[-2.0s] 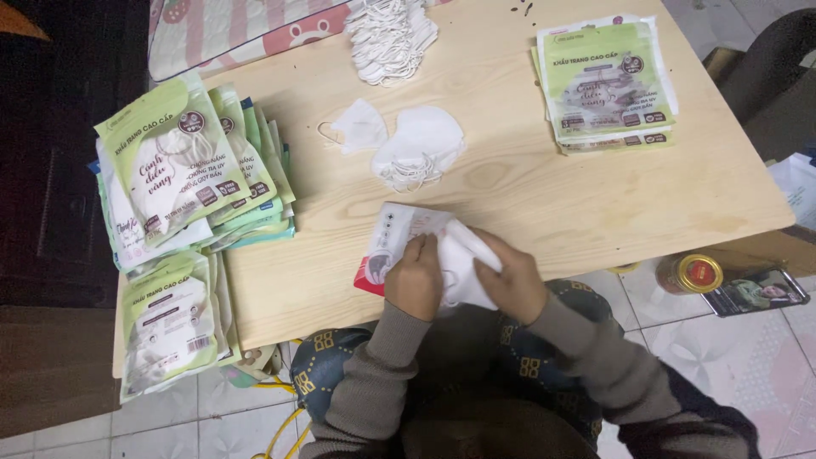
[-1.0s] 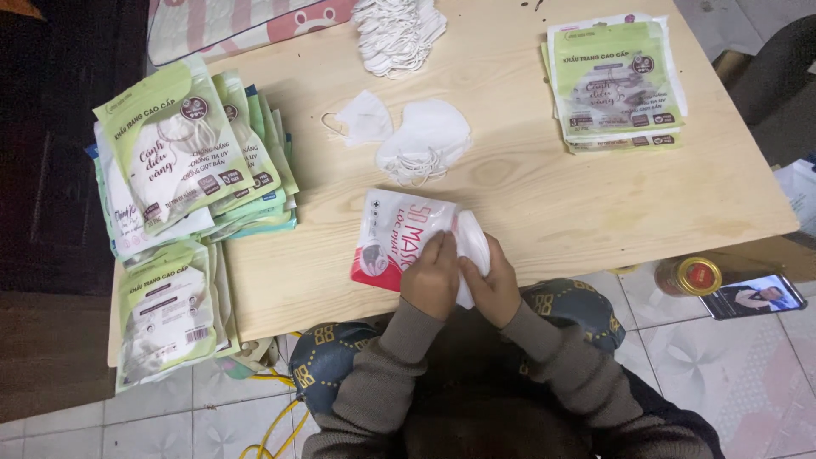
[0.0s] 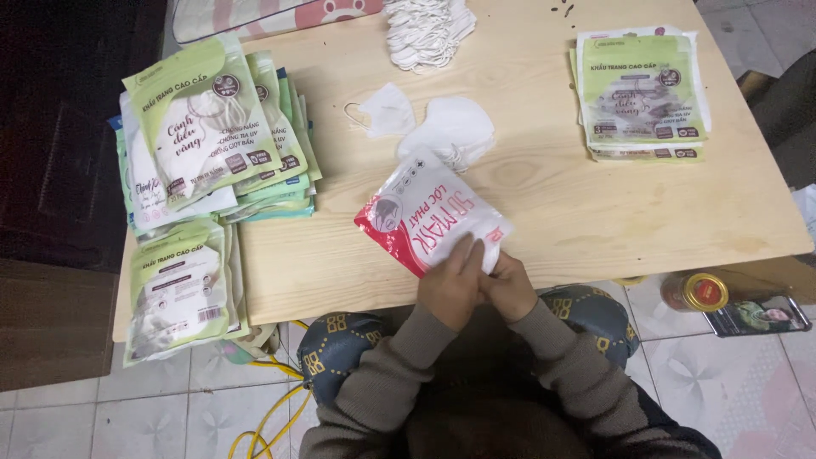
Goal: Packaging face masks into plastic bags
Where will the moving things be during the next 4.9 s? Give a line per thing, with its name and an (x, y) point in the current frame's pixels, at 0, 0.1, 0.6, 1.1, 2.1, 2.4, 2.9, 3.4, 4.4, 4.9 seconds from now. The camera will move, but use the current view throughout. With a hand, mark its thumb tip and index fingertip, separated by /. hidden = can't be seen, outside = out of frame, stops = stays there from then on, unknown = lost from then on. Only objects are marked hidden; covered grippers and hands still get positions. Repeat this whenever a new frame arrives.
red and white plastic mask bag: (432, 219) (435, 213) (428, 207) (417, 225) (408, 218) (417, 230) (439, 235) (452, 244) (439, 242) (445, 243)
left hand: (479, 270)/(479, 242) (465, 270)/(460, 243) (445, 269)/(444, 266) (440, 272)/(438, 276) (451, 268)/(415, 252) (417, 263)/(407, 246) (415, 265)/(416, 261) (410, 275)/(405, 275) (419, 276)/(421, 268) (418, 272)/(416, 262)
right hand: (471, 266)/(470, 261) (471, 270)/(470, 261) (462, 253)/(463, 246) (461, 261)/(452, 249) (444, 266)/(436, 244) (427, 271)/(418, 257) (423, 273)/(408, 253) (412, 288)/(403, 276) (423, 272)/(417, 263) (417, 279)/(408, 272)

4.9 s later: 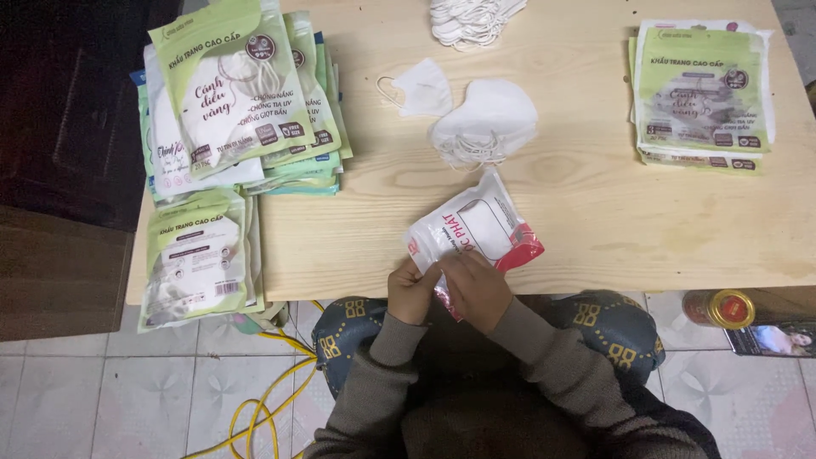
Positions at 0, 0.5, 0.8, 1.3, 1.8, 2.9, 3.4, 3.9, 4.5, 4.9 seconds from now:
red and white plastic mask bag: (473, 235) (468, 237) (469, 238) (449, 239) (460, 264) (436, 222) (423, 230) (269, 281) (182, 256) (186, 253)
left hand: (440, 262)/(438, 252) (439, 266)/(440, 262) (437, 262)/(443, 259) (427, 245)/(436, 254) (431, 254)/(426, 240) (430, 255)/(421, 242) (417, 260)/(409, 252) (169, 354)/(159, 347) (194, 370)/(187, 361) (286, 317)/(289, 308)
right hand: (442, 271)/(434, 263) (441, 270)/(434, 264) (438, 273)/(431, 264) (460, 288)/(449, 250) (489, 252)/(494, 217) (465, 270)/(465, 243) (461, 273)/(458, 255) (309, 295)/(301, 266) (205, 263)/(222, 251) (330, 252)/(340, 254)

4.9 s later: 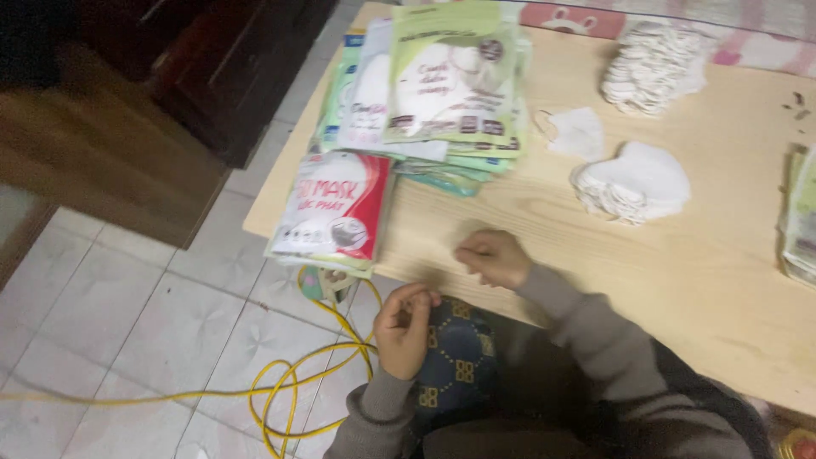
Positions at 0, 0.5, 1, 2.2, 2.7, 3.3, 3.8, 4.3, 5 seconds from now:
bunch of white face masks: hidden hidden hidden (574, 240) (578, 254) (556, 237) (570, 251) stops
left hand: (423, 295)/(426, 289) (550, 204)/(555, 198) (553, 201)/(554, 198) (552, 222)/(561, 223) (555, 223)/(563, 227) (537, 213)/(544, 215) (540, 220)/(549, 228) (558, 214)/(569, 222) (538, 222)/(550, 226)
right hand: (457, 251)/(461, 257) (671, 199)/(674, 191) (644, 182)/(680, 158) (648, 209)/(652, 201) (651, 205)/(708, 177) (725, 195)/(733, 188) (620, 225)/(618, 219) (612, 227)/(611, 221) (616, 227)/(612, 223)

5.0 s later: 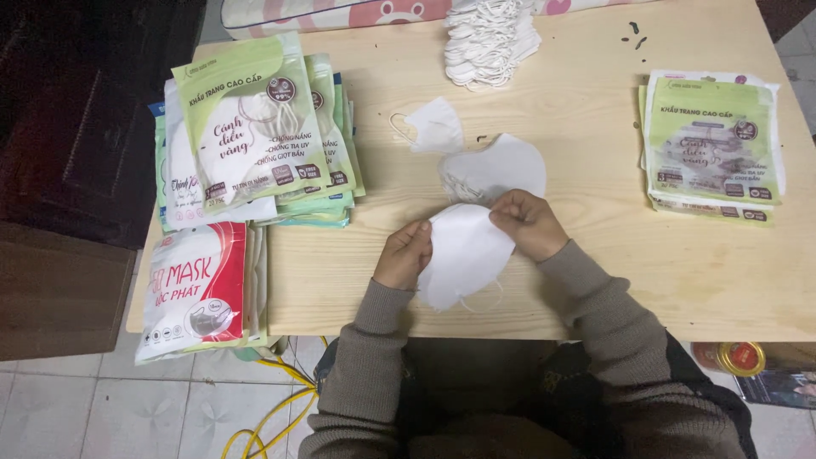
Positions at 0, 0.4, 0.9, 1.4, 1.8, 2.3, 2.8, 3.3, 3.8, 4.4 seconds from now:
left hand: (424, 228)/(438, 228) (437, 230)/(447, 224) (436, 229)/(446, 222) (425, 226)/(434, 222) (420, 227)/(429, 243) (426, 227)/(440, 234) (422, 230)/(431, 240) (430, 229)/(443, 236) (434, 228)/(440, 219) (442, 222)/(446, 212)
right hand: (494, 214)/(491, 210) (491, 213)/(493, 211) (527, 184)/(552, 154) (562, 160)/(568, 152) (502, 212)/(503, 203) (493, 219)/(494, 211) (516, 206)/(516, 199) (491, 221)/(493, 214) (518, 176)/(541, 154) (521, 168)/(527, 157)

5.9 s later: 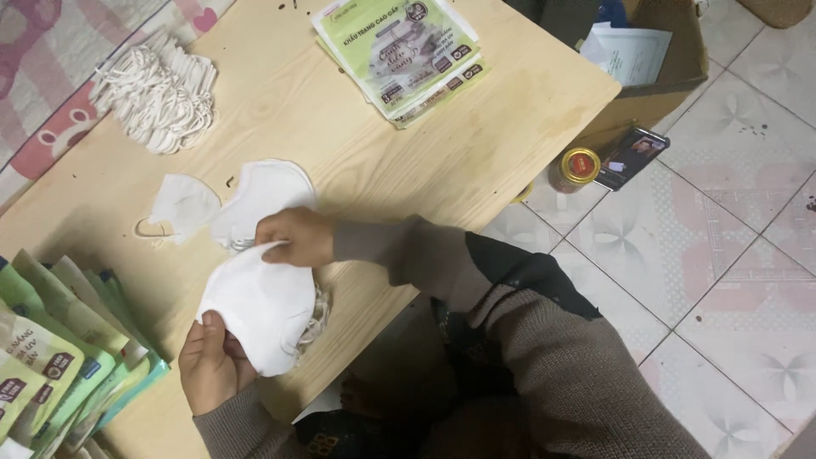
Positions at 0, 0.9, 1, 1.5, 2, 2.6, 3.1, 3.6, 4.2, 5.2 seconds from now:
bunch of white face masks: (264, 310) (286, 302) (286, 305) (289, 303) (291, 308) (285, 301) (290, 298) (288, 299) (292, 292) (295, 301)
left hand: (209, 315)/(222, 306) (237, 297)/(245, 281) (237, 295)/(246, 280) (240, 292)/(250, 279) (236, 289)/(250, 278) (231, 291)/(250, 287) (247, 286)/(255, 277) (244, 286)/(255, 276) stops
right hand: (263, 258)/(260, 252) (304, 207)/(300, 163) (306, 207)/(298, 166) (305, 198)/(300, 182) (273, 233)/(246, 215) (290, 267)/(267, 266) (292, 201)/(294, 167) (289, 174)/(286, 164) (286, 240)/(274, 235) (295, 215)/(288, 211)

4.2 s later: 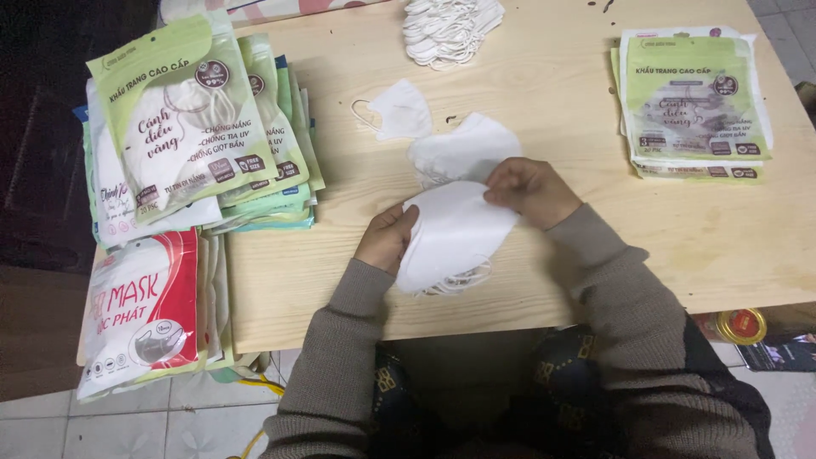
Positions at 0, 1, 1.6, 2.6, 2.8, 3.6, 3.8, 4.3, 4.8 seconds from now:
bunch of white face masks: (453, 238) (447, 246) (451, 244) (452, 242) (452, 243) (449, 246) (444, 241) (448, 258) (455, 200)
left hand: (416, 206)/(424, 206) (419, 202)/(429, 204) (430, 206)/(435, 211) (428, 210)/(434, 210) (428, 209)/(434, 207) (432, 206)/(437, 207) (422, 205)/(426, 203) (415, 209)/(414, 194) (405, 191)/(431, 182)
right hand: (489, 195)/(483, 185) (504, 180)/(501, 173) (483, 202)/(482, 195) (515, 156)/(524, 153) (522, 138)/(533, 136) (469, 222)/(474, 208) (478, 219)/(468, 182) (463, 244)/(458, 215) (459, 240)/(464, 216)

